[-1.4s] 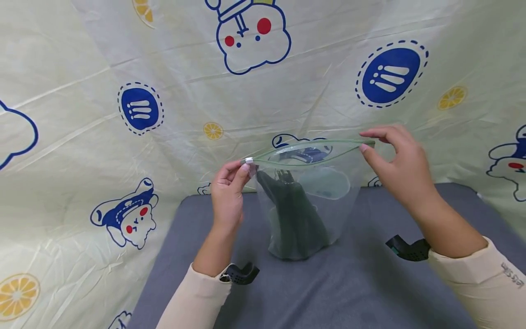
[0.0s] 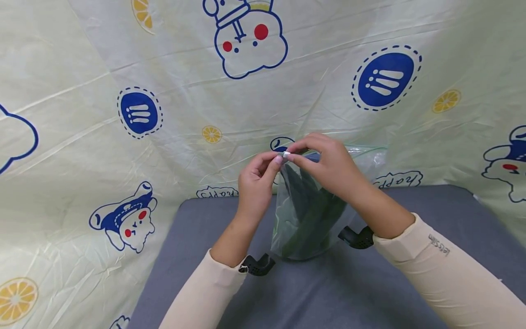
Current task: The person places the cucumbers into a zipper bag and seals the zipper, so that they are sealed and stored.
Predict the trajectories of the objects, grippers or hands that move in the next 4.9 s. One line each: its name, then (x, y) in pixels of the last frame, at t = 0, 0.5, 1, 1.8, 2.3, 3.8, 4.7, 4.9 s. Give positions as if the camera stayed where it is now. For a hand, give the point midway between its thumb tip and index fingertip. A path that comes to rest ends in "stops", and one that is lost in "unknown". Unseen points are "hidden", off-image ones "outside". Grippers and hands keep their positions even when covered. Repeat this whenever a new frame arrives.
left hand: (290, 157) (289, 158) (287, 158) (284, 159) (283, 160) (276, 161) (271, 162) (269, 162)
right hand: (297, 156) (299, 158) (300, 158) (306, 158) (310, 160) (321, 160) (333, 158) (337, 157)

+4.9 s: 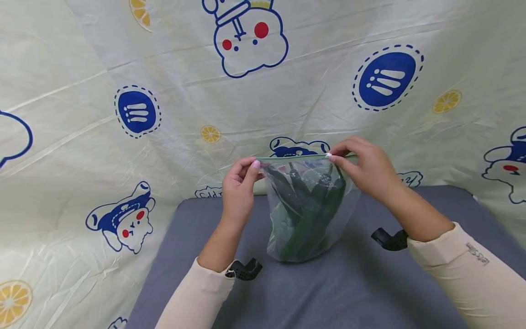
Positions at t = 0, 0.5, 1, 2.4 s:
clear zipper bag of cucumbers: (309, 205) (309, 204) (308, 204) (304, 167)
left hand: (268, 162) (267, 163) (261, 164) (258, 132)
right hand: (338, 158) (350, 157) (364, 155) (373, 123)

